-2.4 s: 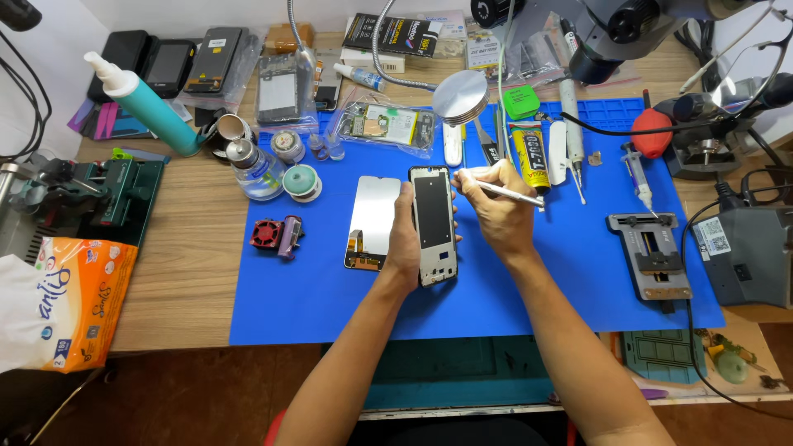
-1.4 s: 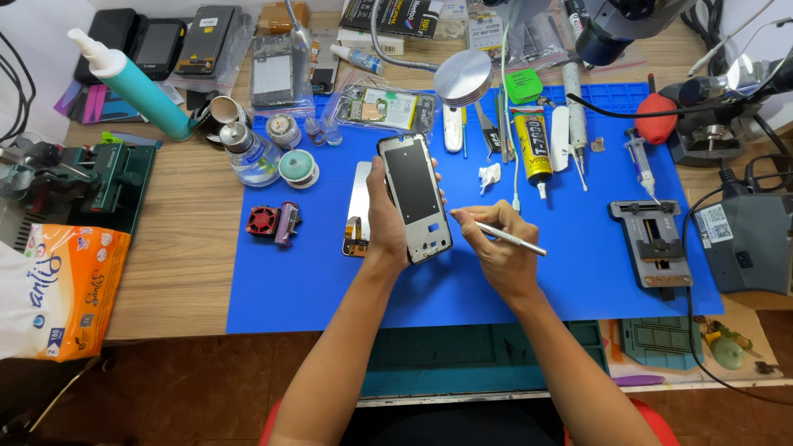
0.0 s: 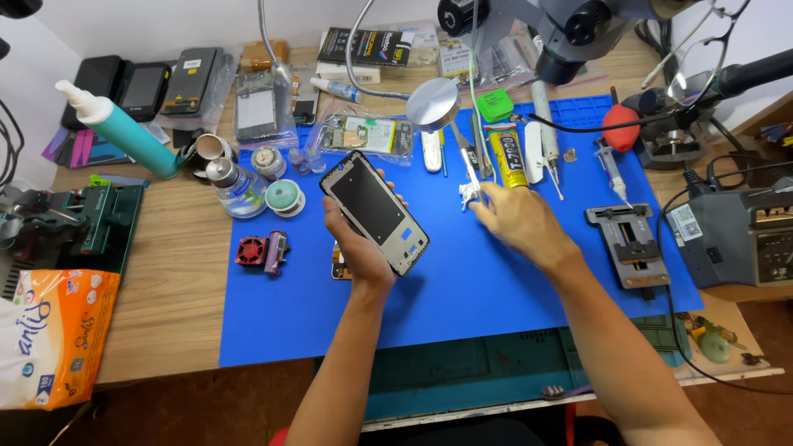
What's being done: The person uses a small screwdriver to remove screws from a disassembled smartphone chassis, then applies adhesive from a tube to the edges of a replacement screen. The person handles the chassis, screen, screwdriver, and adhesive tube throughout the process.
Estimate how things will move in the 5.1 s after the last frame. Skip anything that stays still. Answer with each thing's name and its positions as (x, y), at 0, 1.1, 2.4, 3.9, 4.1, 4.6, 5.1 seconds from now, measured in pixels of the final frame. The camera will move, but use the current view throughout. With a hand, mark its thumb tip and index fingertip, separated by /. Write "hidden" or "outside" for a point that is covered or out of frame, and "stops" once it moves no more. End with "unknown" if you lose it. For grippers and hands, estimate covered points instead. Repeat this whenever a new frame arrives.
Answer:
smartphone chassis frame: (374, 213) (386, 219) (395, 227) (410, 251) (407, 251) (405, 248) (402, 244)
slim silver screwdriver tool: (470, 171) (448, 160) stops
blue-handled brush: (480, 144) (480, 144) (500, 182) (481, 202) (478, 207) (472, 216) (474, 219)
flat black pry tool: (473, 157) (544, 176) (482, 205) stops
left hand: (325, 206)/(382, 177) (337, 206)/(393, 182) (353, 199)/(413, 192) (392, 209)/(434, 230) (386, 207)/(431, 228) (383, 208)/(427, 228) (373, 200)/(423, 217)
right hand: (478, 213)/(482, 202) (538, 194)/(543, 193) (492, 170)/(494, 180) (444, 212)/(439, 216) (441, 218)/(437, 224) (439, 233)/(438, 238) (438, 234)/(436, 239)

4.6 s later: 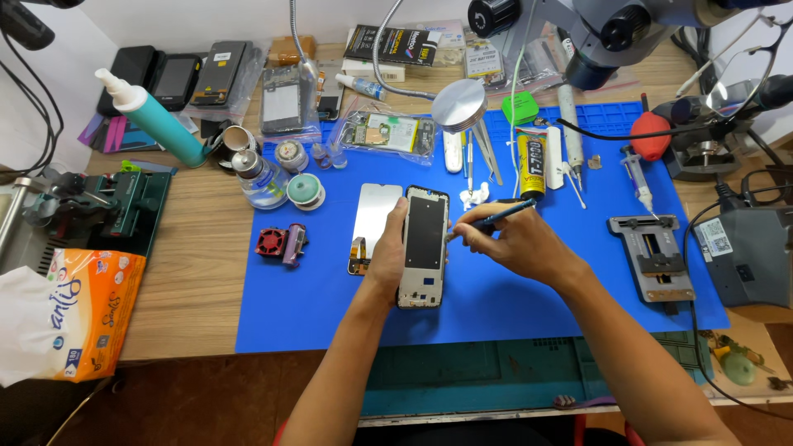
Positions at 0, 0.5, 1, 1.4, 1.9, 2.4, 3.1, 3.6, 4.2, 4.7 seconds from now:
smartphone chassis frame: (424, 247) (421, 242) (424, 235) (418, 233) (403, 224) (402, 227) (412, 235) (463, 258) (461, 262) (459, 278)
blue-handled brush: (493, 218) (496, 222) (495, 241) (497, 246) (501, 266) (499, 279) (491, 299) (503, 324) (504, 295) (519, 257)
left hand: (403, 205)/(446, 228) (394, 197)/(443, 216) (394, 194)/(447, 210) (386, 192)/(443, 204) (356, 202)/(417, 186) (355, 218)/(412, 193) (365, 217)/(424, 199) (445, 217)/(497, 235) (447, 223)/(482, 242) (445, 232)/(488, 254)
right hand: (459, 234)/(457, 238) (458, 234)/(455, 239) (464, 261)/(460, 267) (461, 259)/(460, 267) (461, 269)/(455, 274) (453, 282)/(446, 292) (444, 306)/(436, 310) (451, 329)/(457, 324) (455, 294)/(457, 297) (474, 256)/(471, 239)

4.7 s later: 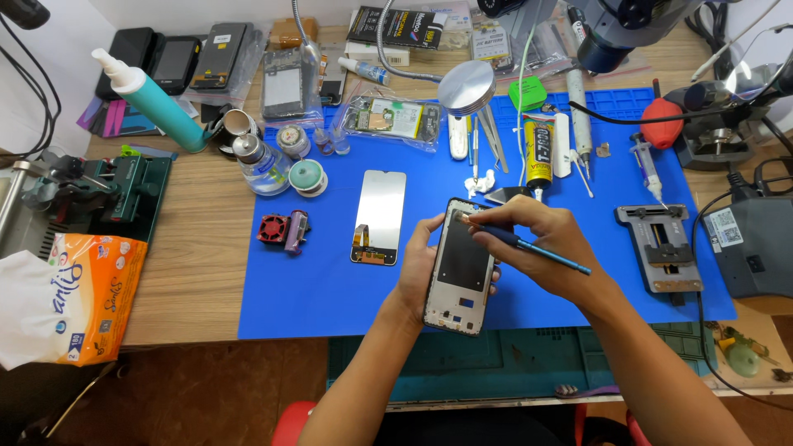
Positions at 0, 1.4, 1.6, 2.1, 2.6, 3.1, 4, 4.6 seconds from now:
smartphone chassis frame: (462, 266) (451, 260) (451, 262) (454, 264) (453, 262) (453, 262) (439, 260) (442, 261)
blue-handled brush: (524, 245) (493, 249) (491, 250) (494, 239) (525, 227) (516, 228) (518, 208) (511, 189)
left hand: (449, 220)/(492, 243) (421, 230)/(465, 243) (423, 227)/(469, 243) (420, 225)/(465, 250) (416, 226)/(479, 231) (418, 226)/(471, 234) (401, 222)/(465, 227) (416, 218)/(470, 231)
right hand: (478, 244)/(475, 227) (450, 227)/(451, 217) (445, 230)/(444, 220) (447, 230)/(441, 221) (474, 213)/(477, 200) (468, 214)/(468, 204) (467, 211)/(460, 197) (471, 211)/(468, 208)

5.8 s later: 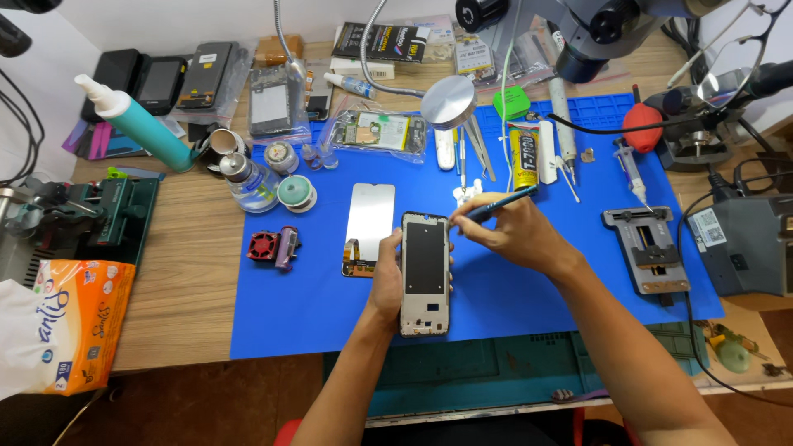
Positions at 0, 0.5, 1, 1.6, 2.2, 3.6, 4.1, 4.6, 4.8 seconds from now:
smartphone chassis frame: (425, 274) (423, 268) (424, 262) (414, 244) (397, 234) (422, 243) (406, 190) (408, 190) (428, 257)
blue-handled brush: (493, 206) (499, 228) (508, 226) (508, 266) (491, 292) (466, 224) stops
white cotton swab: (569, 182) (569, 182) (569, 182) (569, 182) (569, 182) (234, 154) stops
left hand: (403, 232)/(454, 248) (397, 225)/(451, 238) (397, 222)/(451, 236) (378, 209)/(436, 214) (347, 232)/(399, 198) (370, 216)/(402, 203) (375, 217)/(397, 204) (396, 223)/(413, 213) (404, 226)/(416, 209)
right hand: (454, 230)/(454, 234) (463, 269)/(460, 274) (461, 237)/(452, 239) (464, 282)/(454, 285) (441, 321)/(440, 336) (247, 155)/(240, 152) (247, 159)/(252, 156) (255, 165)/(256, 164) (254, 161)/(255, 159)

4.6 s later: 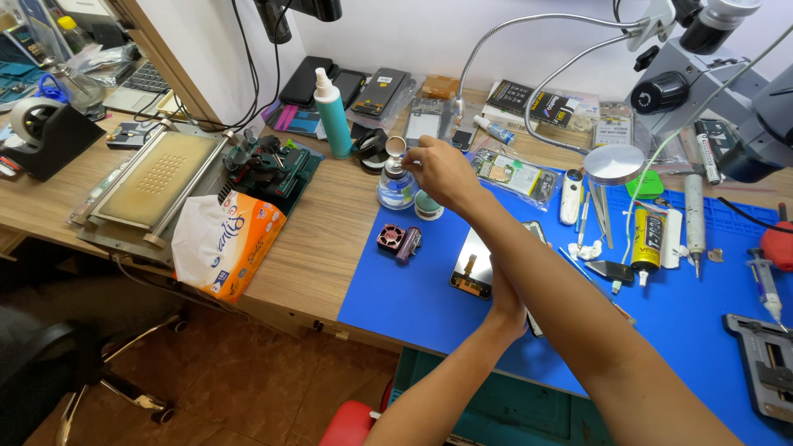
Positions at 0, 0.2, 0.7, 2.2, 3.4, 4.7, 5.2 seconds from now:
smartphone chassis frame: (534, 235) (532, 302) (536, 303) (537, 304) (546, 296) (538, 289) (531, 282)
white cotton swab: (400, 161) (402, 159) (600, 226) (595, 263) (593, 279) (586, 280) (581, 305)
left hand: (514, 261)/(529, 257) (520, 266)/(532, 255) (515, 260)/(565, 285) (522, 257)/(571, 286) (539, 252)/(574, 283) (536, 243)/(572, 272) (517, 241)/(561, 263)
right hand: (408, 174)/(409, 173) (412, 170)/(412, 169) (598, 239)/(590, 230) (578, 268)/(580, 267) (577, 287)/(574, 284) (569, 291)/(566, 288) (564, 316)/(561, 315)

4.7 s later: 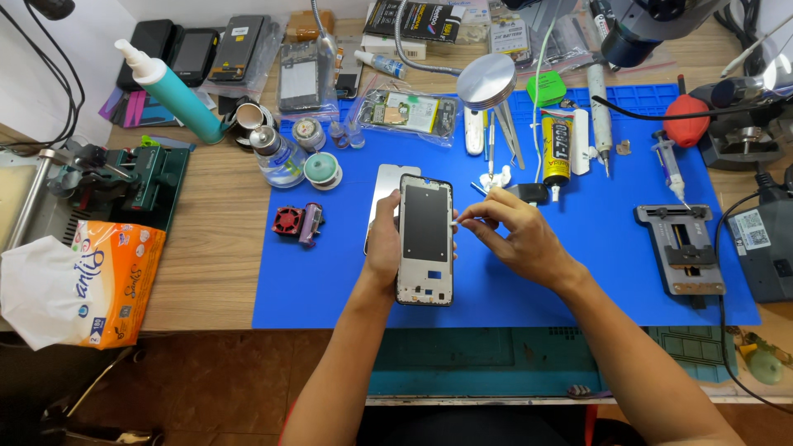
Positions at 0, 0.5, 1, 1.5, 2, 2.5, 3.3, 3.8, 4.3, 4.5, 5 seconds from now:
smartphone chassis frame: (425, 240) (422, 232) (412, 215) (411, 207) (403, 209) (401, 216) (451, 232) (465, 269) stops
white cotton swab: (465, 221) (462, 250) (465, 263) (466, 261) (451, 278) (456, 279) (478, 254) hidden hidden hidden hidden
left hand: (410, 192)/(458, 211) (396, 192)/(449, 203) (374, 182)/(432, 184) (364, 196)/(419, 168) (357, 217)/(401, 172) (348, 235)/(383, 175) (410, 206)/(473, 194) (468, 221)/(492, 233) (466, 219)/(484, 235) (465, 219)/(484, 234) (464, 222)/(492, 241)
right hand: (466, 229)/(463, 227) (464, 258)/(460, 258) (471, 271)/(464, 270) (470, 267)/(462, 267) (457, 287)/(448, 286) (463, 295)/(455, 290) (484, 269)/(474, 262) (463, 256)/(460, 257) (459, 259)/(457, 260) (456, 263)/(453, 265) (465, 244)/(464, 241)

